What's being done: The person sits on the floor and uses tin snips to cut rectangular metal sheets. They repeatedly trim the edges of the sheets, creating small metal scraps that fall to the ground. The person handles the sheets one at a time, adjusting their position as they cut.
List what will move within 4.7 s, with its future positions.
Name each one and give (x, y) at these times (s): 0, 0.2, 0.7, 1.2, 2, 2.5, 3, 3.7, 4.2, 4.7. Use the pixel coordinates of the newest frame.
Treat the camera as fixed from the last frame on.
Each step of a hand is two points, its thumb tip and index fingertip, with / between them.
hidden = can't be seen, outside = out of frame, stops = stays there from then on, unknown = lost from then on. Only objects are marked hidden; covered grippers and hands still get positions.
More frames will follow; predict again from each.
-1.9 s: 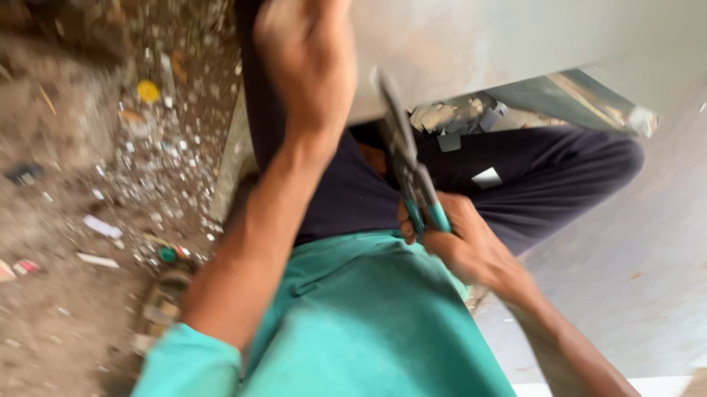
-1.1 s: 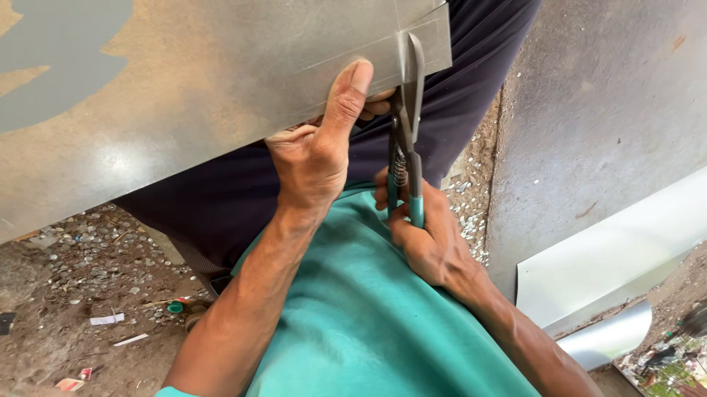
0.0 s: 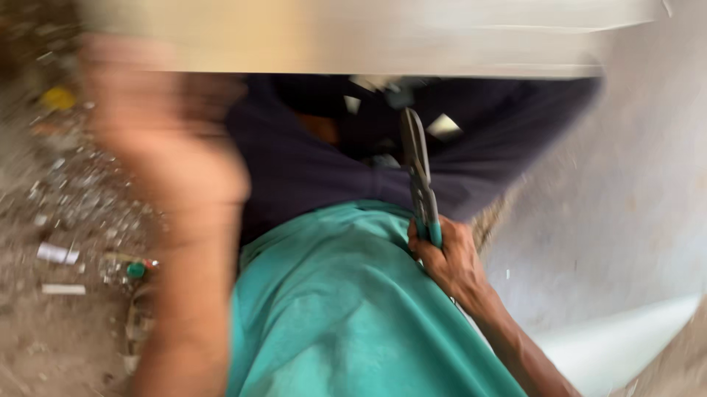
tin snips with teal handles: (421, 179) (390, 163) (373, 142) (397, 146) (458, 161) (476, 167) (459, 183) (393, 156) (383, 141) (390, 145)
grey metal sheet with tan patches: (365, 35) (437, 28) (409, 23) (400, 26) (388, 30) (410, 17) (365, 4) (473, 15) (440, 19) (444, 22)
left hand: (138, 39)/(181, 23) (286, 85)/(290, 79) (300, 89)/(302, 87) unknown
right hand: (420, 246)/(409, 238) (406, 256)/(372, 212) (380, 234)/(357, 199) (406, 222)/(395, 210) (427, 235)/(421, 188) (467, 213)/(464, 197) (448, 235)/(443, 231) (408, 251)/(371, 199) (402, 227)/(378, 204) (421, 226)/(408, 216)

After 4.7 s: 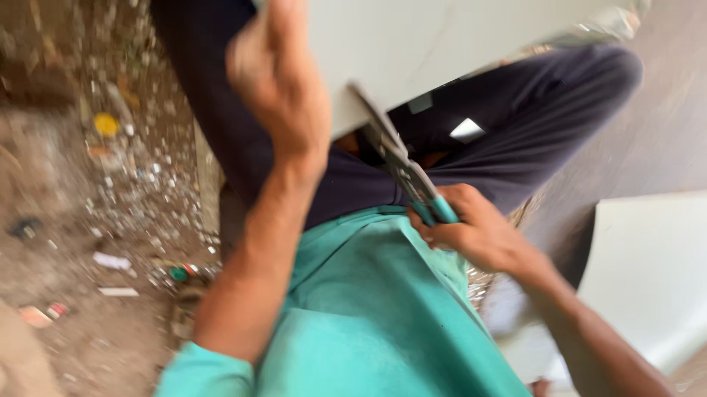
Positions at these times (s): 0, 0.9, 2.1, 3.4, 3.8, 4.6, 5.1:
tin snips with teal handles: (400, 160) (478, 177) (458, 189) (424, 157) (483, 184) (486, 154) (493, 186)
grey metal sheet with tan patches: (442, 44) (574, 51) (412, 45) (463, 23) (477, 10) (514, 10) outside
left hand: outside/(310, 48) (484, 123)/(485, 112) (231, 41)/(261, 31) (379, 2)/(376, 43) (484, 85)/(486, 80) (506, 86)/(504, 83) (507, 115)/(499, 97)
right hand: (434, 240)/(421, 230) (452, 254)/(439, 218) (449, 254)/(435, 249) (432, 236)/(422, 230) (447, 256)/(440, 206) (452, 210)/(447, 205) (471, 232)/(466, 221)

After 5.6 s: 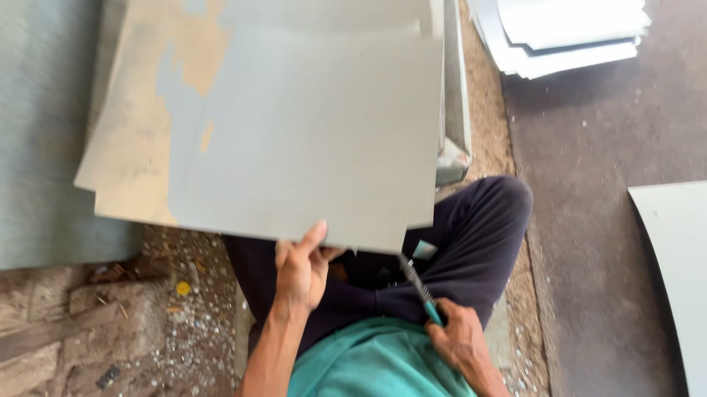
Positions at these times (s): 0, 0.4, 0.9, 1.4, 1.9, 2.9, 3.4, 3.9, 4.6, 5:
tin snips with teal handles: (420, 289) (380, 299) (380, 299) (380, 299) (380, 299) (380, 299) (384, 275) (413, 283) (379, 253) (370, 268)
grey metal sheet with tan patches: (276, 121) (286, 36) (203, 71) (482, 124) (501, 72) (509, 105) stops
grey metal sheet with tan patches: hidden (263, 158) (263, 158) (263, 158) (263, 158) (263, 158) (271, 115) (273, 121) (275, 126) (276, 167)
left hand: (318, 222)/(319, 209) (159, 63)/(170, 95) (138, 86)/(143, 62) (417, 119)/(408, 90) (480, 336)/(470, 329) unknown
right hand: (433, 323)/(433, 311) (403, 292)/(418, 278) (465, 110)/(398, 101) (533, 220)/(532, 189) (506, 126)/(507, 122) (484, 202)/(481, 195) (387, 294)/(407, 269) (408, 296)/(404, 292) (409, 310)/(388, 264) (392, 320)/(387, 311)

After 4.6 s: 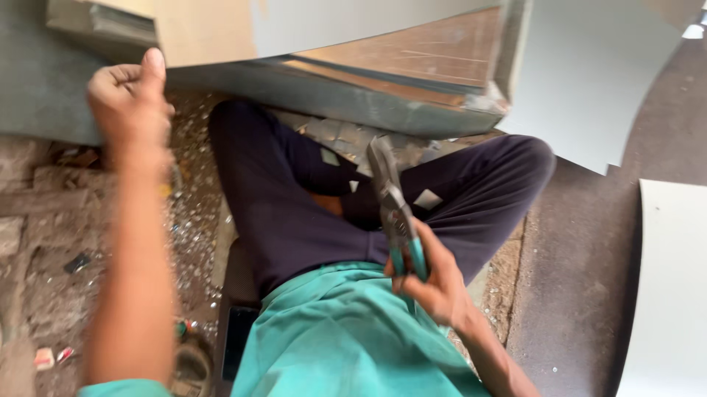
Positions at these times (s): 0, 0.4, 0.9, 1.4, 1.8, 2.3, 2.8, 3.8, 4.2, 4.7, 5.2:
tin snips with teal handles: (397, 215) (385, 231) (375, 246) (394, 228) (405, 229) (406, 223) (393, 231) (459, 254) (381, 207) (335, 188) (349, 191)
grey metal sheet with tan patches: (309, 24) (308, 73) (308, 73) (308, 73) (308, 73) (308, 73) (308, 73) (372, 21) (328, 72) (252, 84) (235, 86)
left hand: (161, 58)/(141, 72) (369, 204)/(400, 217) (345, 197)/(384, 226) (394, 193)/(410, 192) (412, 215)/(421, 214) (408, 189)/(400, 207) (394, 193)/(388, 213) (210, 98)/(233, 107) (295, 165)/(297, 163) (296, 166)/(302, 165) (293, 171)/(300, 172)
right hand: (407, 281)/(396, 228) (385, 286)/(382, 275) (395, 306)/(412, 309) (420, 283)/(397, 293) (426, 278)/(415, 306) (417, 281)/(404, 302) (414, 284)/(403, 307) (435, 296)/(424, 286) (409, 273)/(393, 259) (384, 264)/(358, 234) (394, 256)/(385, 250)

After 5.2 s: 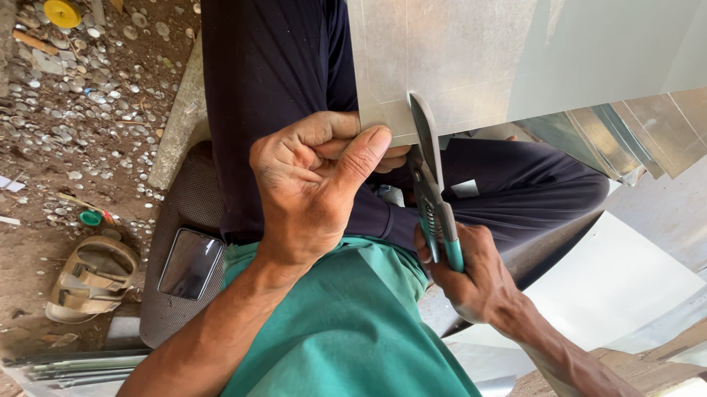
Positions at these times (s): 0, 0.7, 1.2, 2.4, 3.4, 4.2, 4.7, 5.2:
tin snips with teal handles: (432, 187) (471, 251) (470, 226) (459, 235) (440, 203) (490, 220) (491, 210) (524, 235)
grey metal sheet with tan patches: (519, 61) (553, 137) (574, 156) (621, 193) (613, 161) (569, 140) (610, 156) (557, 139)
left hand: (372, 146)/(377, 144) (493, 186)/(491, 179) (514, 183)/(512, 174) (382, 126)/(400, 115) (439, 129)/(427, 143) (540, 172)/(538, 159) (560, 174)/(556, 160) (554, 197)/(548, 168)
right hand: (442, 272)/(429, 255) (441, 319)/(431, 261) (438, 299)/(435, 251) (444, 297)/(429, 284) (425, 278)/(419, 271) (451, 291)/(447, 234) (456, 266)/(450, 251) (480, 287)/(473, 282)

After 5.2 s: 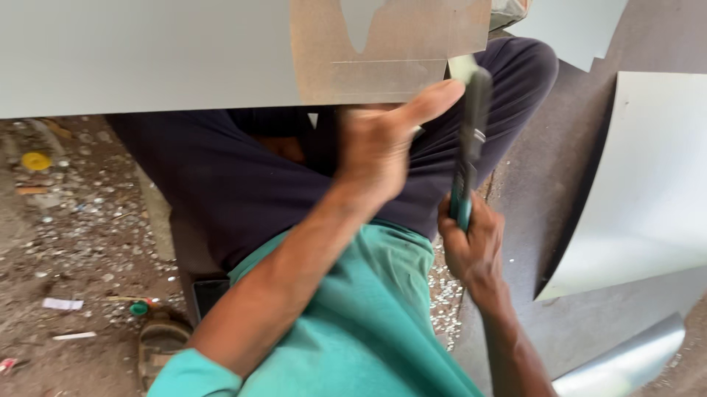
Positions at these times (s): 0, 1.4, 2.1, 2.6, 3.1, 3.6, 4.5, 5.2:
tin snips with teal handles: (470, 149) (307, 155) (429, 181) (422, 165) (419, 154) (426, 180) (347, 145) (426, 171)
grey metal sheet with tan patches: (243, 53) (271, 38) (245, 71) (263, 81) (250, 59) (207, 40) (368, 29) (319, 28)
left hand: (418, 99)/(405, 73) (197, 134)/(203, 132) (365, 105)/(369, 109) (400, 113)/(398, 103) (386, 80)/(384, 94) outside/(61, 32) (260, 107)/(264, 98) (311, 32)/(331, 84)
right hand: (447, 222)/(440, 220) (342, 237)/(326, 227) (420, 263)/(398, 208) (413, 245)/(395, 202) (442, 214)/(440, 211) (427, 230)/(419, 227) (371, 240)/(343, 202) (430, 250)/(397, 199)

